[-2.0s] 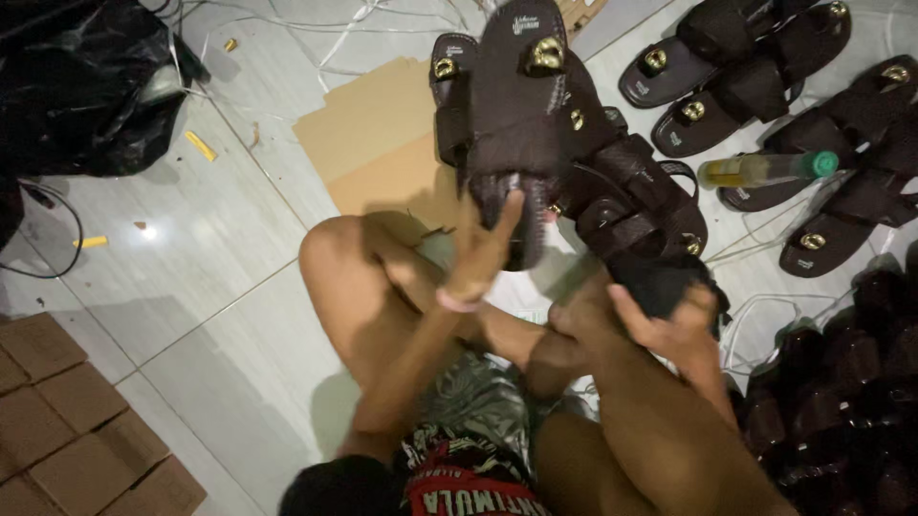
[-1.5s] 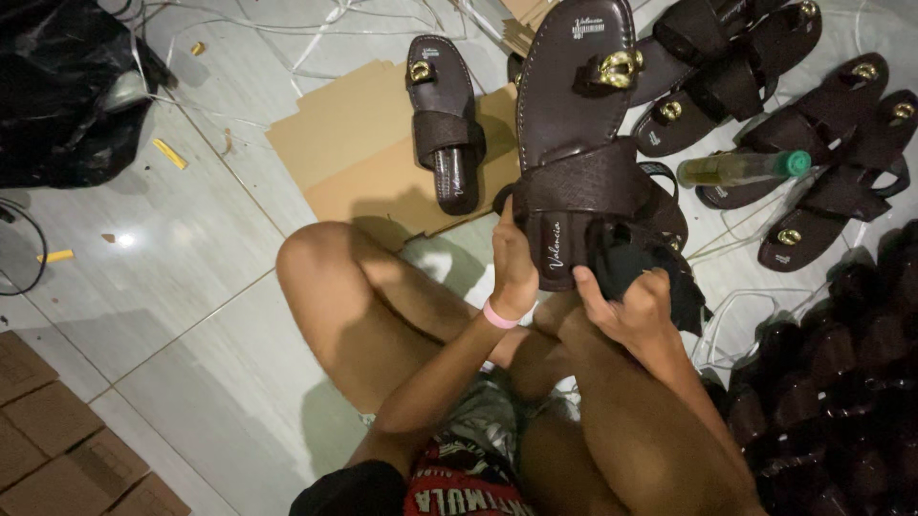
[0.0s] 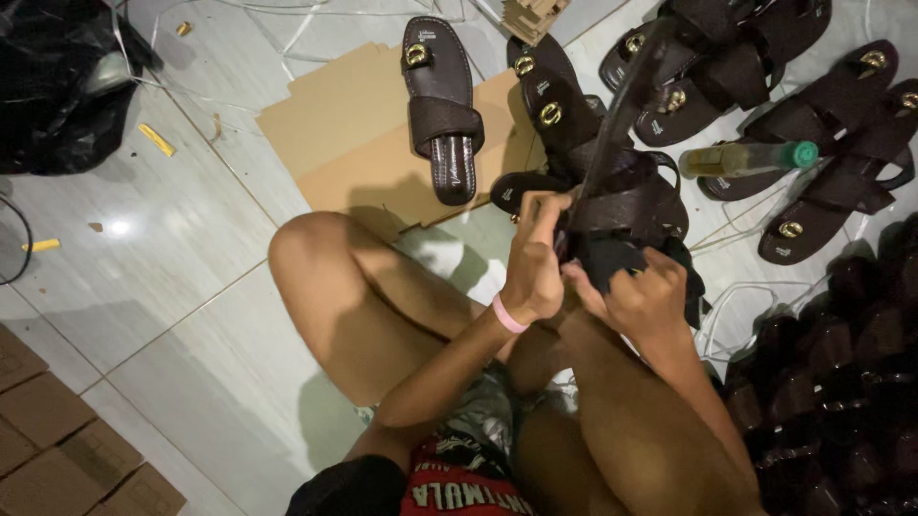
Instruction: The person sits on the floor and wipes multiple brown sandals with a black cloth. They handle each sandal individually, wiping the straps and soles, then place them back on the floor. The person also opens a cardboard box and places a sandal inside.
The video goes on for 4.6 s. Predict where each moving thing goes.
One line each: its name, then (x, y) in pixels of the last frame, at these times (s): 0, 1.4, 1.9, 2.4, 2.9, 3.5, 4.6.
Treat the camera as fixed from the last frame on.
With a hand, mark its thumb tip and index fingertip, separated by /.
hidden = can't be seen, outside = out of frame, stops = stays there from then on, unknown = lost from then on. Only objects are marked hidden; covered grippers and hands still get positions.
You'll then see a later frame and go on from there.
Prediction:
brown sandal with gold toe ring: (614, 143) (561, 230) (566, 229) (562, 246) (554, 280) (502, 299) (633, 279)
brown sandal with gold toe ring: (442, 110) (464, 119) (503, 118) (517, 130) (592, 164) (501, 194) (667, 179)
black cloth: (638, 272) (663, 273) (666, 279) (648, 300) (658, 280) (662, 307) (642, 378)
left hand: (534, 242)/(565, 195) (481, 166)/(457, 119) (528, 176)/(458, 115) (526, 183)/(475, 122) (568, 241)/(547, 150) (490, 245)/(468, 181) (636, 244)/(628, 180)
right hand: (569, 268)/(621, 296) (629, 258)/(641, 241) (652, 273)/(650, 268) (601, 334)/(644, 321) (632, 277)/(669, 273) (680, 324)/(705, 327) (652, 258)/(656, 220)

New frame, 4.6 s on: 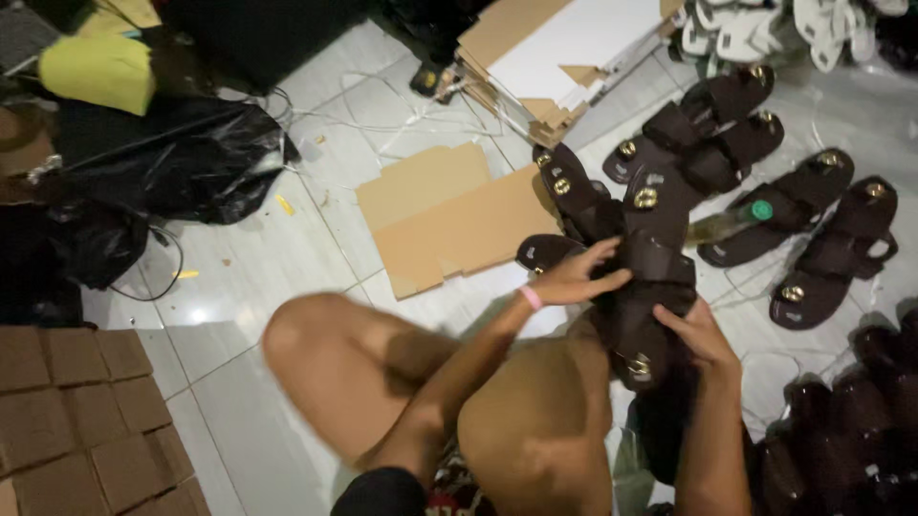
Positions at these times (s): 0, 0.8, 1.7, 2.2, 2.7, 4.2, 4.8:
brown sandal with gold toe ring: (645, 333) (644, 286) (644, 286) (644, 286) (644, 286) (644, 286) (647, 318)
brown sandal with gold toe ring: (656, 236) (630, 242) (630, 242) (630, 242) (630, 242) (630, 242) (641, 254)
folding cardboard shoe box: (448, 218) (425, 216) (371, 201) (377, 211) (364, 213) (371, 200) (361, 200)
left hand: (629, 277)/(621, 234) (399, 285)/(407, 243) (360, 287)/(340, 269) (355, 266)/(343, 237) (369, 256)/(375, 250) (307, 207)/(309, 217) (316, 317)/(318, 316)
right hand: (653, 303)/(657, 276) (530, 274)/(519, 222) (453, 233)/(439, 207) (413, 222)/(428, 205) (440, 211)/(432, 202) (471, 236)/(456, 202) (649, 295)/(680, 268)

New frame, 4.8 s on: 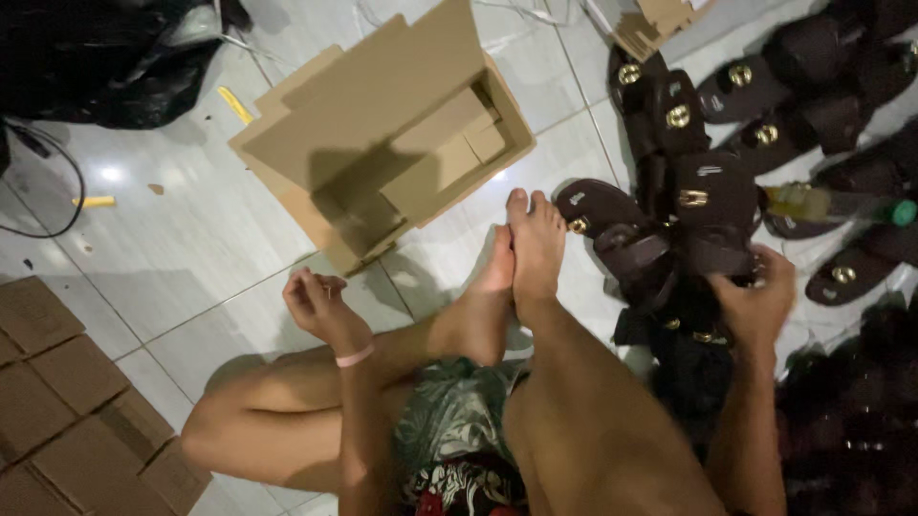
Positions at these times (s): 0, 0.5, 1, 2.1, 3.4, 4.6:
brown sandal with gold toe ring: (703, 301) (592, 228) (524, 246) (509, 246) (520, 239) (419, 293)
brown sandal with gold toe ring: (713, 222) (476, 221) (400, 201) (392, 228) (289, 307) (202, 340)
left hand: (305, 277)/(307, 274) (523, 293)/(413, 226) (439, 225)/(332, 208) (324, 263)/(305, 154) (277, 289)/(228, 283) (435, 329)/(295, 251)
right hand: (709, 273)/(754, 248) (559, 270)/(530, 253) (554, 254)/(569, 208) (591, 212)/(588, 210) (617, 228)/(614, 222) (554, 246)/(553, 232)

